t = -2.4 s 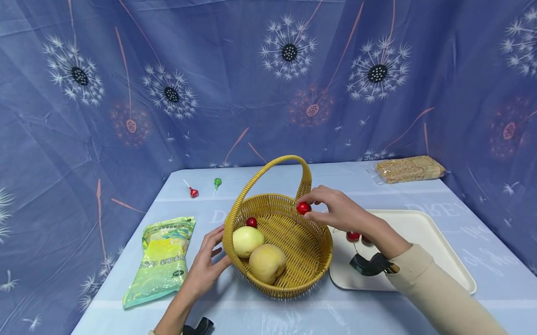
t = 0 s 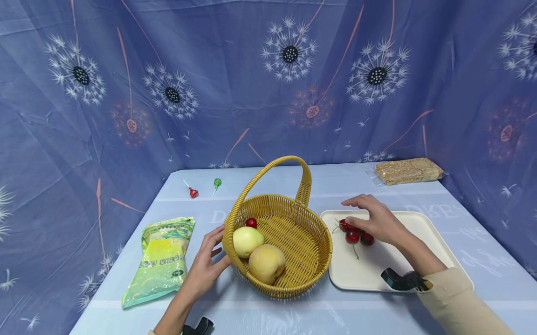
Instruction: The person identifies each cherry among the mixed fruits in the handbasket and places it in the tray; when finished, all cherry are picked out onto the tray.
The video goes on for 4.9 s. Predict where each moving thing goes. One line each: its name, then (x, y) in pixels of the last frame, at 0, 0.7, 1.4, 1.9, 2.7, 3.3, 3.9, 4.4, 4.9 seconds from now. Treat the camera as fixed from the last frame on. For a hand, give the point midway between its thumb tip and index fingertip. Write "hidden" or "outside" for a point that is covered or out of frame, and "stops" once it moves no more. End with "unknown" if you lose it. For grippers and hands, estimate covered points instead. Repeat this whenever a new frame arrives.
red cherry: (251, 223) (251, 223) (251, 223) (251, 223) (252, 224) (260, 224) (256, 214) (267, 211) (294, 206)
right hand: (346, 213) (297, 211) (263, 212) (256, 218) (251, 228) (257, 229) (253, 220) (263, 214) (292, 210)

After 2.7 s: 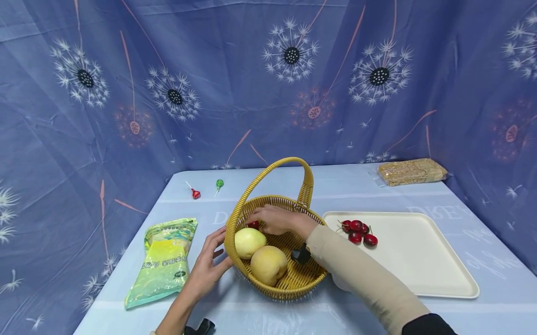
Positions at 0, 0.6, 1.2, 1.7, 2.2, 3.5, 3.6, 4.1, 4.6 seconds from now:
red cherry: (253, 225) (261, 225) (258, 215) (268, 212) (296, 207) (366, 226) stops
right hand: (253, 229) (259, 230) (255, 221) (265, 215) (294, 211) (367, 227) stops

